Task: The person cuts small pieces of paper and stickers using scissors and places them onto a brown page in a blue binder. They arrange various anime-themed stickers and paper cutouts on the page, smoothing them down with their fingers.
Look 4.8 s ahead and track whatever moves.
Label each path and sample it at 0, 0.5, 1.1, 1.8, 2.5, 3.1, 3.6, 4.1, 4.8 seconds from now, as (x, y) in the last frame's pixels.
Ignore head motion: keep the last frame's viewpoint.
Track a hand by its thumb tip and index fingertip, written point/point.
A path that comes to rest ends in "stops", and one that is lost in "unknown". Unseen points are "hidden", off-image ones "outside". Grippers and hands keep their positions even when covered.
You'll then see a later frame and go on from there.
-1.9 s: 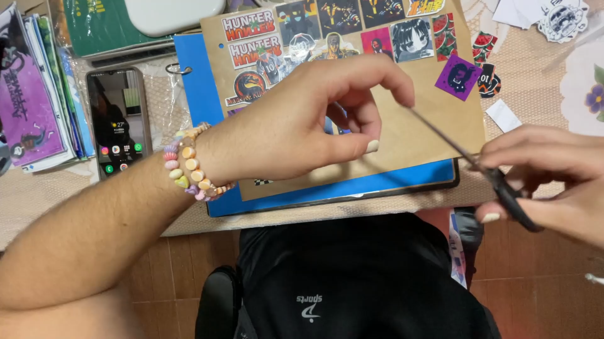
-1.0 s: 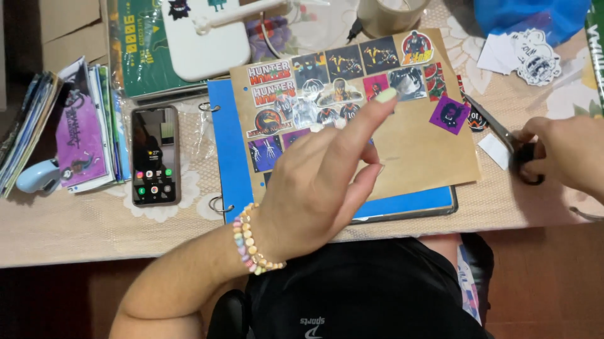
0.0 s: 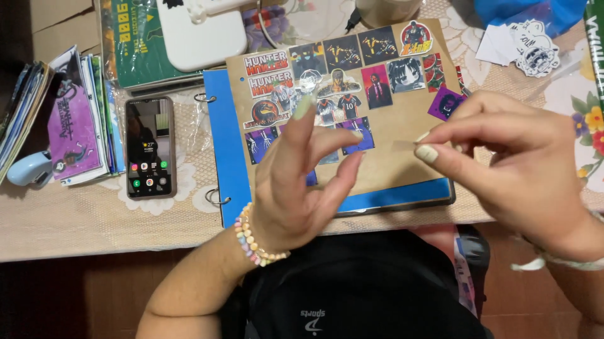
small clear tape piece: (406, 145) (392, 174) (386, 178) (385, 186) (397, 193) (407, 167) (411, 162) (401, 150) (410, 154)
small clear tape piece: (403, 235) (399, 317) (384, 208) (366, 73) (386, 79) (373, 84) hidden hidden hidden
left hand: (361, 151)/(306, 109) (375, 285)/(380, 319) (376, 179)/(333, 114) (376, 185)/(355, 72) (394, 200)/(363, 86) (392, 168)/(361, 92) (394, 162)/(365, 86) (381, 158)/(359, 94) (394, 158)/(364, 99)
right hand: (423, 148)/(425, 135) (403, 174)/(403, 183) (404, 181)/(404, 166) (441, 213)/(401, 187) (415, 198)/(420, 183) (409, 172)/(417, 138) (424, 171)/(428, 144) (538, 171)/(529, 132) (522, 159)/(514, 125)

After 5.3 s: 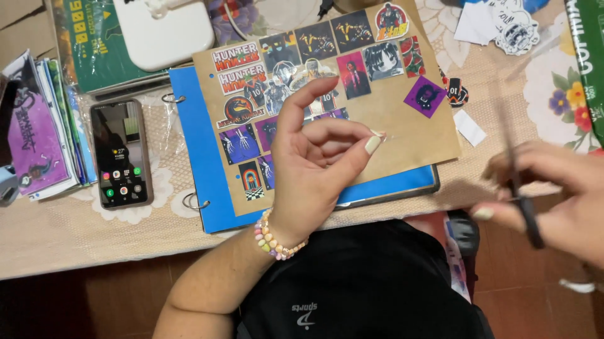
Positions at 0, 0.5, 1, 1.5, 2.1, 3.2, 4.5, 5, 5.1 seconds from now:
black-handled scissors: (515, 184) (428, 200) (428, 198) (442, 205) (445, 208) hidden (485, 121) stops
purple square sticker with dark figure: (426, 96) (426, 96) (426, 96) (426, 96) (426, 96) (404, 98) (307, 222) (292, 210) (285, 211)
small clear tape piece: (382, 135) (390, 141) (386, 141) (373, 116) (393, 118) hidden hidden hidden hidden
small clear tape piece: hidden hidden hidden hidden (352, 74) hidden (222, 307) (217, 286) (206, 270)
left hand: (374, 145)/(336, 85) (374, 145)/(334, 82) (376, 146)/(344, 91) (346, 139)/(325, 88) (371, 167)/(350, 83) (229, 186)/(146, 129) (288, 240)/(303, 209) (284, 219)/(287, 197) (278, 222)/(279, 196)
right hand: (475, 214)/(493, 181) (400, 231)/(412, 203) (398, 224)/(421, 207) (432, 253)/(437, 231) (482, 249)/(441, 249) (420, 104)/(413, 79) (321, 227)/(329, 215) (309, 220)/(309, 206) (299, 226)/(306, 208)

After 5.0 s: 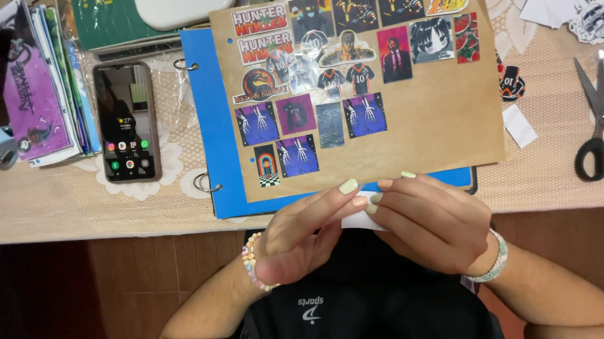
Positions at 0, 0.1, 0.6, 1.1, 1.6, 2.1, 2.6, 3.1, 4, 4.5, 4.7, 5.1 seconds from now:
purple square sticker with dark figure: (363, 213) (355, 213) (346, 188) (349, 164) (349, 164) (349, 162) (350, 161) (347, 162) (336, 172) stops
watermelon pattern sticker: hidden hidden hidden hidden hidden hidden hidden (515, 71) (515, 71) (493, 52) (500, 50) (447, 202)
brown page with stickers: (359, 83) (359, 83) (359, 83) (359, 83) (359, 83) (359, 83) (359, 83) (359, 83) (359, 83) (352, 98) stops
small clear tape piece: (269, 294) (256, 275) (191, 184) hidden hidden hidden hidden hidden hidden hidden hidden hidden
left hand: (340, 219)/(350, 196) (333, 222)/(340, 193) (316, 189)/(191, 183) (313, 178)/(263, 144) (311, 175)/(267, 146) (312, 176)/(270, 145) (308, 182)/(262, 133) (334, 207)/(285, 127) (361, 189)/(317, 114) (362, 187)/(312, 118) (360, 186)/(310, 119) (413, 215)/(419, 204)
right hand: (375, 224)/(375, 207) (363, 229)/(368, 208) (358, 183)/(361, 177) (350, 158)/(347, 149) (347, 154)/(344, 147) (349, 153)/(347, 147) (355, 170)/(342, 165) (368, 179)/(368, 161) (532, 101)/(562, 42) (481, 81)/(505, 61) (492, 68)/(510, 70) (456, 215)/(460, 202)

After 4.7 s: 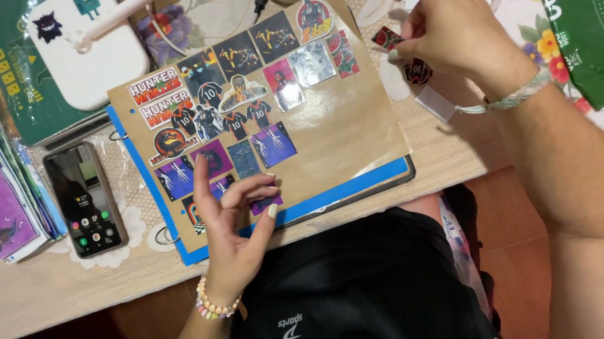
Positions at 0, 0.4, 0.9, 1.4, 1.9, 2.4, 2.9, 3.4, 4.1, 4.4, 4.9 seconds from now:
watermelon pattern sticker: (388, 40) (327, 210) (320, 220) (318, 217) (314, 220) (334, 226) (241, 233) (219, 222) (226, 218) (219, 221) (212, 228)
small clear tape piece: hidden hidden (320, 309) (351, 309) (289, 292) (360, 263) hidden hidden hidden hidden hidden
left hand: (270, 206)/(202, 159) (309, 226)/(308, 215) (306, 304)/(312, 231) (353, 295)/(330, 301) (275, 287)/(310, 232) (360, 254)/(347, 253) (239, 241)/(156, 222) (228, 244)/(203, 252) (238, 240)/(219, 229) (239, 243)/(213, 252) (221, 259)/(175, 238)
right hand: (394, 57)/(409, 55) (353, 215)/(346, 204) (335, 212)/(328, 220) (336, 219)/(328, 220) (324, 211)/(323, 215) (363, 223)/(357, 218) (265, 216)/(259, 216) (248, 200)/(232, 180) (248, 200)/(233, 178) (244, 208)/(235, 202) (243, 235)/(233, 217)

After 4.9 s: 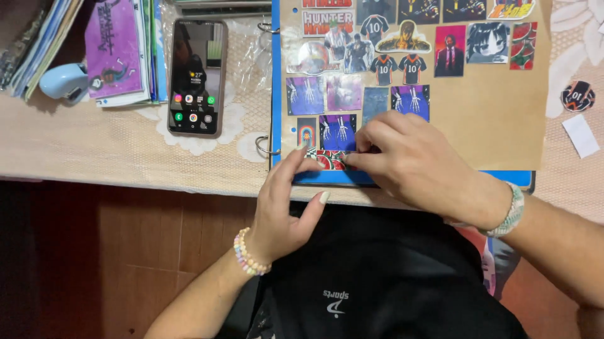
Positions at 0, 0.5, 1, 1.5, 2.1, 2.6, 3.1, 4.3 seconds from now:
watermelon pattern sticker: (329, 160) hidden hidden hidden hidden hidden hidden (343, 167)
small clear tape piece: hidden (404, 171) (493, 149) (535, 120) (555, 80) (524, 79) (516, 90) (544, 90)
left hand: (323, 192)/(302, 152) (370, 200)/(383, 173) (480, 153)/(477, 153) (527, 123)/(527, 111) (548, 70)/(534, 70) (490, 104)/(491, 99) (526, 81)/(528, 76) (525, 92)/(522, 85)
right hand: (349, 180)/(348, 159) (413, 171)/(429, 131) (503, 144)/(512, 132) (552, 114)/(549, 118) (583, 75)/(565, 79) (540, 83)/(530, 82) (533, 91)/(521, 95) outside/(589, 81)

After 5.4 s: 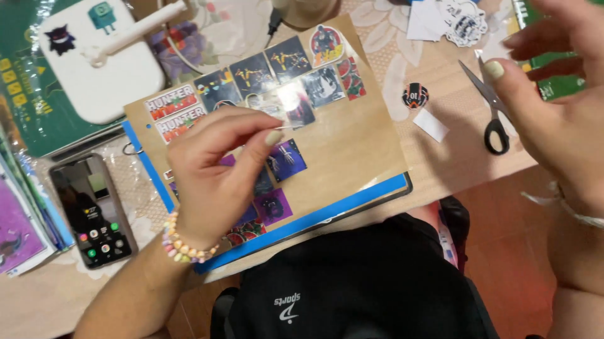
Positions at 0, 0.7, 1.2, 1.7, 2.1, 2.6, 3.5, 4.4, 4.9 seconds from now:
black-handled scissors: (494, 105) (507, 124) (380, 185) (365, 176) (362, 199) (463, 120) (483, 115) stops
white-backed watermelon stickers: (426, 21) (426, 21) (426, 21) (426, 21) (426, 21) (426, 21) (440, 32) (324, 168) (318, 190)
small clear tape piece: (286, 127) (271, 133) (335, 139) (329, 137) (332, 136) hidden hidden hidden hidden
left hand: (277, 126)/(278, 127) (261, 134)/(262, 134) (322, 152)/(334, 136) (318, 147)/(324, 136) (302, 164)/(300, 102) (277, 159)/(269, 127) (227, 189)/(210, 163) (302, 188)/(248, 225) (305, 195)/(202, 181)
right hand: (498, 64)/outside (516, 150)/(519, 129) (360, 237)/(359, 184) (341, 209)/(365, 186) (375, 249)/(371, 228) (465, 158)/(465, 118) (416, 36)/(447, 21) (335, 143)/(333, 148) (371, 133)/(354, 135)

